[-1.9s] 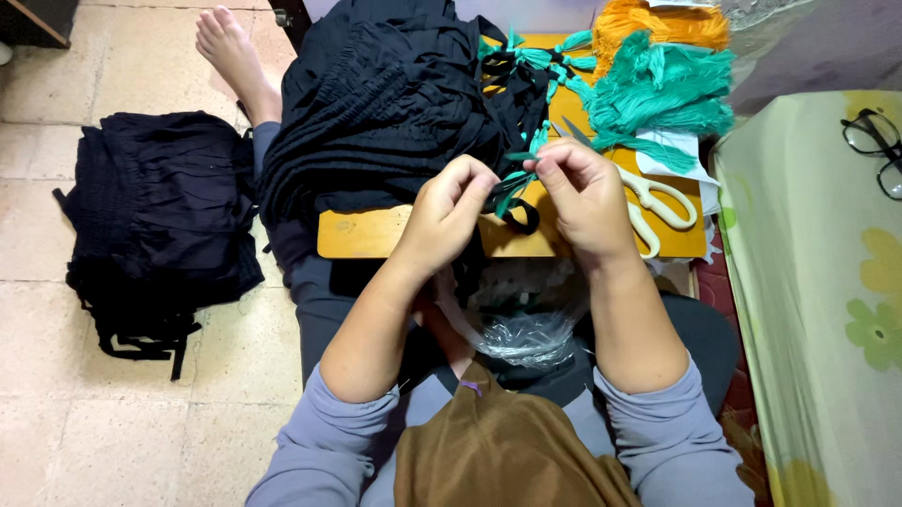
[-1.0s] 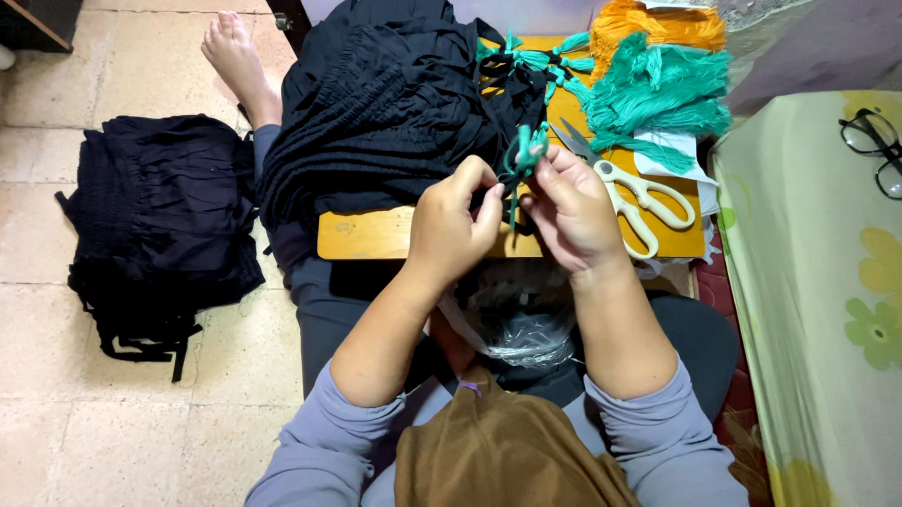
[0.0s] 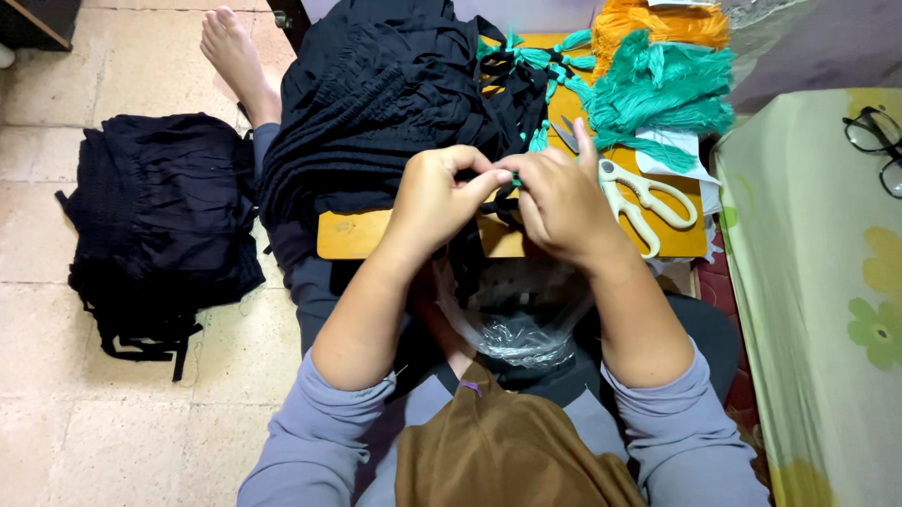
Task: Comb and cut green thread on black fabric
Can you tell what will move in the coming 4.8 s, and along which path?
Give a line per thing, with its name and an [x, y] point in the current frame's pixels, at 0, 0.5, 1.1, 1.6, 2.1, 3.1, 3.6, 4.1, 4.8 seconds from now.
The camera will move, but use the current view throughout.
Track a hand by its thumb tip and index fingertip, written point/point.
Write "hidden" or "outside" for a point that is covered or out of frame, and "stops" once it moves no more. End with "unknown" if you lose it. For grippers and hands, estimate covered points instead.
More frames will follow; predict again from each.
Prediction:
orange comb: [551, 169] [551, 169] [551, 169] [551, 169] [551, 169] [551, 169] [558, 179] [538, 190] [548, 203]
green thread tassel: [514, 180] [522, 179] [511, 191] [511, 192] [510, 193] [505, 175] [495, 203] stops
black fabric drawstring: [505, 208] [516, 215] [516, 217] [510, 210] [505, 204] [518, 215] stops
green thread bundle: hidden hidden hidden [592, 183] [592, 183] [592, 183] [592, 183] [595, 210] [599, 242]
left hand: [498, 177]/[497, 177] [498, 181]/[504, 173] [493, 199]/[498, 191] [504, 192]/[500, 191] [502, 192]/[505, 192] [484, 144]/[507, 144] [495, 165]/[511, 169] stops
right hand: [524, 186]/[496, 163] [545, 184]/[503, 161] [518, 190]/[515, 197] [507, 197]/[507, 188] [491, 217]/[489, 164] [561, 182]/[554, 168] [581, 169]/[578, 166] [552, 194]/[553, 177] [548, 175]/[549, 172]

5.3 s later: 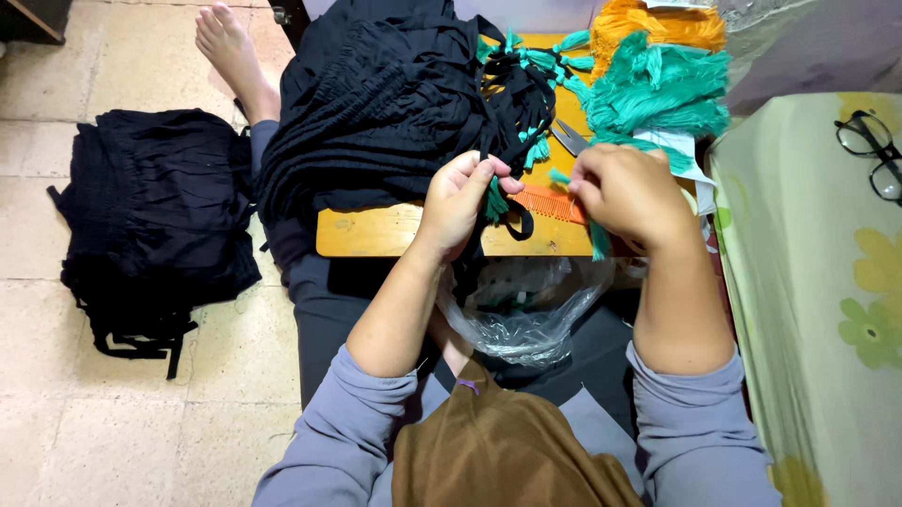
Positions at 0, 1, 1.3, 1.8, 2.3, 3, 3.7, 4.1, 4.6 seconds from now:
orange comb: [554, 206] [552, 209] [559, 189] [512, 173] [505, 195] [599, 162] hidden hidden hidden
green thread tassel: [495, 200] [496, 199] [496, 192] [489, 188] [484, 174] [463, 165] hidden hidden [505, 185]
green thread bundle: [592, 223] [565, 157] stops
left hand: [491, 160]/[507, 169] [492, 160]/[506, 168] [488, 153]/[507, 162] [481, 145]/[510, 148] [494, 130]/[517, 143] [466, 123]/[485, 136] [503, 170]/[512, 190] [507, 176]/[521, 194] [499, 191]/[507, 212]
right hand: [578, 183]/[582, 188] [577, 213]/[582, 210] [583, 197]/[588, 204] [540, 164]/[536, 172] [537, 178]/[533, 188] [595, 181]/[609, 153] [507, 145]/[482, 135] [502, 152]/[498, 141] [515, 194]/[493, 173]

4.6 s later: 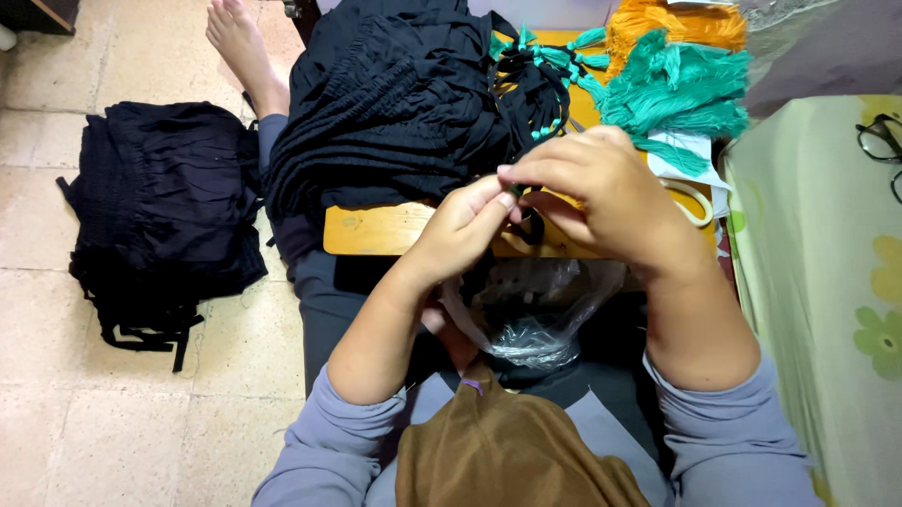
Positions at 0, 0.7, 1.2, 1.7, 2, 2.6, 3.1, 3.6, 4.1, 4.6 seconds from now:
green thread tassel: [516, 190] [520, 187] [514, 178] [499, 160] [497, 159] [527, 187] [513, 161] [501, 158] [491, 161] [523, 171]
black fabric drawstring: [527, 224] [526, 224] [522, 220] [522, 222] [522, 219] [525, 220] [531, 205] [505, 216] [504, 212] [526, 212]
left hand: [509, 196]/[516, 217] [519, 188]/[512, 206] [508, 181]/[514, 191] [496, 162]/[505, 171] [492, 161]/[501, 167] [515, 187]/[520, 192] [504, 159]/[512, 168] [492, 156]/[499, 162] [491, 154]/[495, 163] [513, 171]/[514, 189]
right hand: [526, 200]/[504, 178] [533, 193]/[518, 164] [550, 169]/[540, 151] [550, 192]/[559, 192] [551, 170]/[559, 171] [530, 161]/[542, 168] [529, 158]/[513, 141] [500, 176]/[523, 165] [511, 186]/[509, 183] [502, 197]/[503, 189]

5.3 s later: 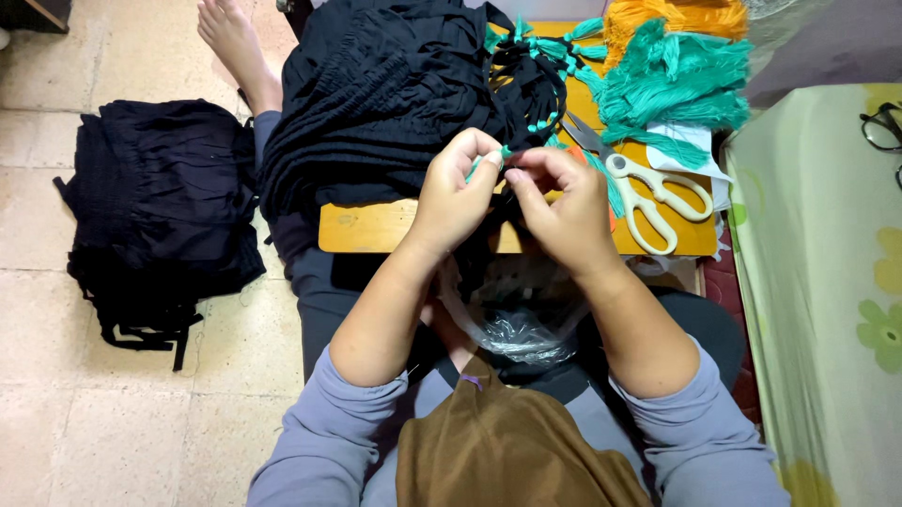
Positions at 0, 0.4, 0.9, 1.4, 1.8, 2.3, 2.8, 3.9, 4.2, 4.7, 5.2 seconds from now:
green thread tassel: [493, 158] [514, 162] [496, 170] [494, 160] [512, 163] [509, 154] hidden [512, 188] [508, 189] stops
black fabric drawstring: [503, 208] [518, 209] [529, 203] [513, 211] [521, 210] [522, 216] [507, 211] [522, 224] [510, 228] [513, 227] [524, 229]
left hand: [494, 152]/[504, 158] [506, 159]/[507, 167] [507, 159]/[513, 170] [496, 152]/[504, 159] [497, 161]/[522, 161] [520, 174]/[498, 171] [511, 162]/[514, 163] [526, 183]/[527, 181] [524, 185]/[525, 187] [517, 181]/[524, 181] [523, 187]/[528, 188]
right hand: [512, 170]/[512, 161] [534, 173]/[522, 177] [522, 165]/[519, 165] [516, 168]/[513, 165] [528, 154]/[530, 164] [531, 153]/[532, 160] [516, 167]/[518, 169] [532, 182]/[532, 182] [525, 188]/[535, 191] [524, 177]/[524, 178] [549, 163]/[543, 170]

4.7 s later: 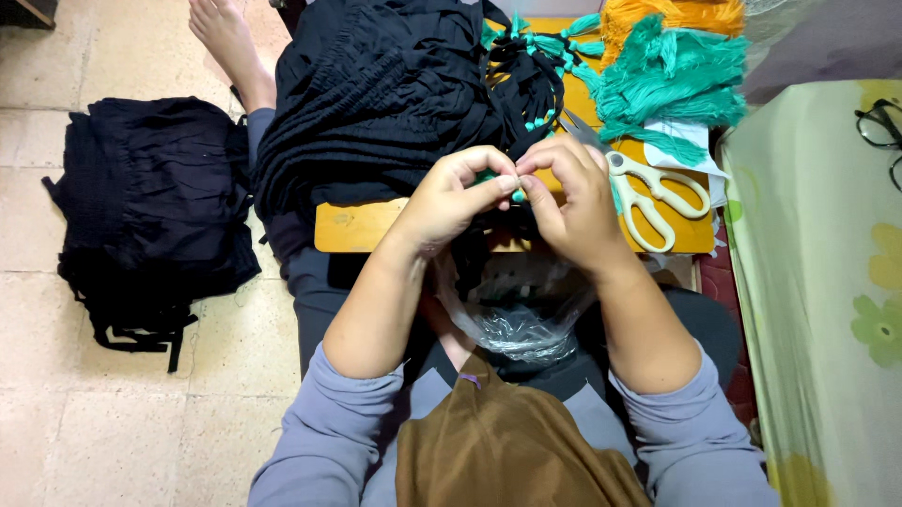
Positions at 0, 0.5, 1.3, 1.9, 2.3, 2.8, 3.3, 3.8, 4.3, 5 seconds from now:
green thread tassel: [505, 186] [502, 190] [518, 152] [519, 140] [514, 155] [513, 162] [507, 186] [507, 186] [507, 186] [515, 168]
left hand: [515, 179]/[523, 179] [521, 185]/[527, 186] [498, 161]/[502, 177] [515, 165]/[514, 163] [512, 176]/[510, 178] [507, 173]/[508, 174] [504, 177]/[505, 181] [502, 175]/[503, 180] [502, 179]/[500, 185] [509, 198]/[492, 163]
right hand: [523, 175]/[523, 176] [548, 161]/[542, 168] [547, 164]/[544, 180] [526, 172]/[524, 173] [548, 154]/[546, 145] [513, 173]/[518, 178] [514, 176]/[517, 182] [510, 183]/[511, 180] [510, 178]/[515, 183] [542, 164]/[535, 145]

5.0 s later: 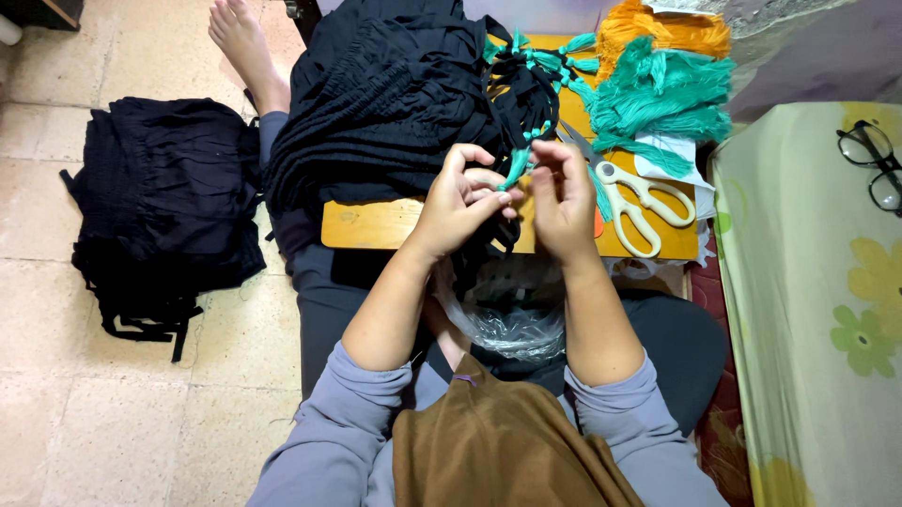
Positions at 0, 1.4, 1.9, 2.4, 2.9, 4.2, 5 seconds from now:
green thread tassel: [514, 169] [527, 174] [524, 197] [524, 197] hidden hidden hidden
black fabric drawstring: [503, 231] [522, 207] [524, 178] [536, 205] [492, 193] hidden hidden
green thread bundle: [600, 197] [600, 197] [600, 197] [600, 197] [599, 175] [547, 149] [558, 160]
left hand: [508, 198]/[493, 164] [509, 176]/[516, 164] [516, 151]/[525, 130] [522, 211]/[525, 194] [579, 259]/[596, 231] [541, 153]/[558, 146] [547, 188]/[562, 204]
right hand: [540, 164]/[533, 147] [551, 187]/[539, 184] [560, 161]/[546, 152] [590, 176]/[574, 160] [607, 183]/[611, 178] [560, 174]/[561, 174] [546, 172]/[544, 176]

